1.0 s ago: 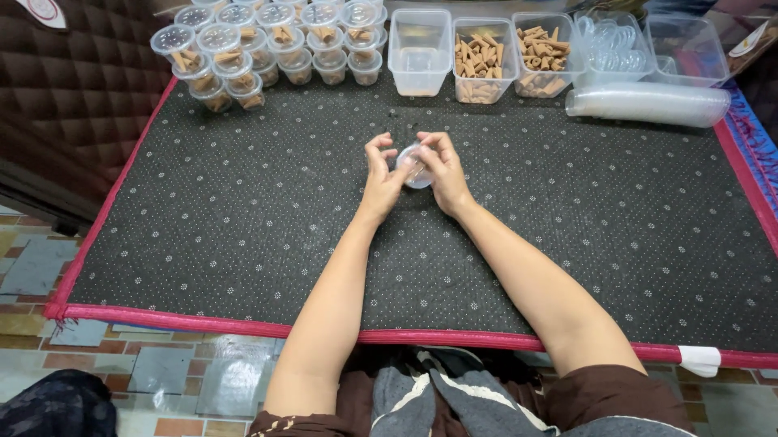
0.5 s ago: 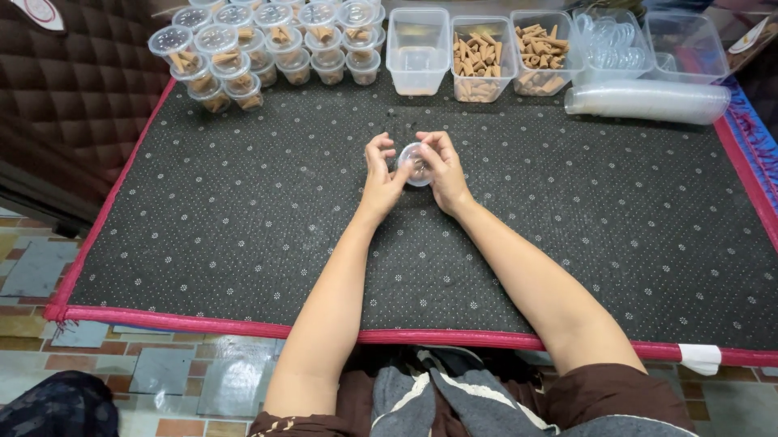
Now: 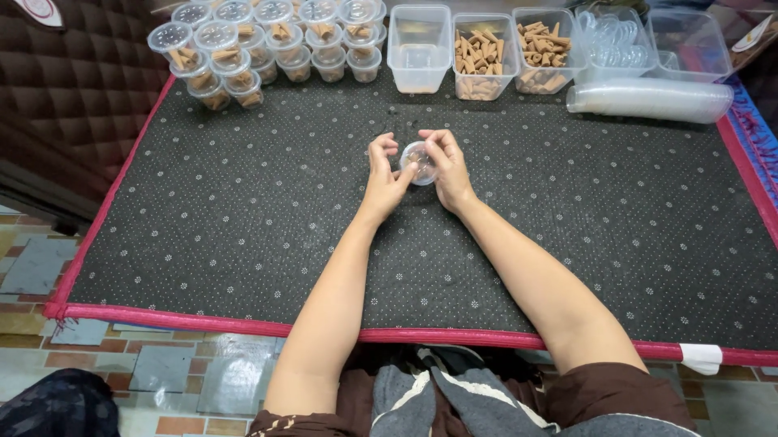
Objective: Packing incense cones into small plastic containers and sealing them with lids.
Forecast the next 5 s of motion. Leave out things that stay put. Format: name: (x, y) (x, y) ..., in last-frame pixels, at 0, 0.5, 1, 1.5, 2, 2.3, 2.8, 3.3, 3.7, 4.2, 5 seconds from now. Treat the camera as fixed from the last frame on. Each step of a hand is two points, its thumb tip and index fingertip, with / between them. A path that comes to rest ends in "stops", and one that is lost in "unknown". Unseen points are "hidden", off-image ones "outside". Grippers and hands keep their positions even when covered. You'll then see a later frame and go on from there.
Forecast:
left hand: (412, 160)/(397, 146) (415, 161)/(399, 147) (416, 163)/(398, 148) (408, 155)/(398, 146) (410, 161)/(397, 152) (407, 156)/(403, 147) (411, 160)/(397, 143) (411, 161)/(393, 142) (406, 155)/(400, 143) (406, 156)/(400, 145) (406, 156)/(413, 144)

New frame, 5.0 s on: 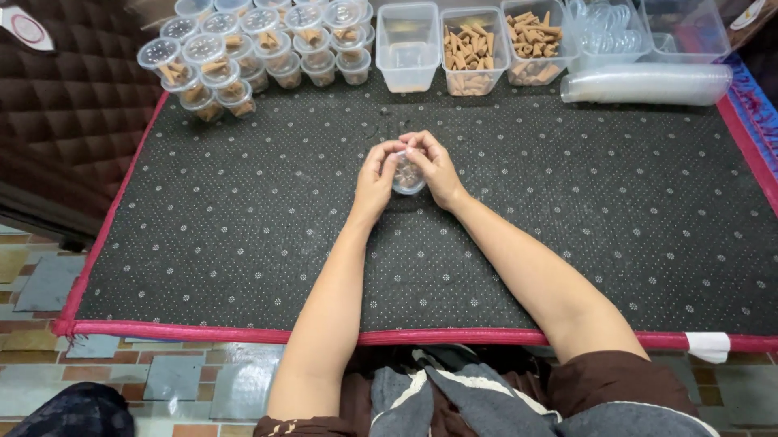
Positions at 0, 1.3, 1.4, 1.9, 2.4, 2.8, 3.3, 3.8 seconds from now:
small clear lidded cup of incense cones: (407, 172) (391, 149) (391, 147) (382, 143) (308, 94) (287, 88) stops
left hand: (397, 155)/(404, 142) (372, 149)/(372, 135) (375, 149)/(374, 133) (361, 146)/(361, 147) (281, 107)/(292, 97) (261, 106)/(267, 98) stops
right hand: (404, 147)/(407, 148) (387, 164)/(398, 128) (388, 163)/(399, 127) (384, 154)/(395, 125) (307, 101)/(324, 79) (286, 95)/(306, 77) (289, 102)/(303, 80) (290, 104)/(302, 80)

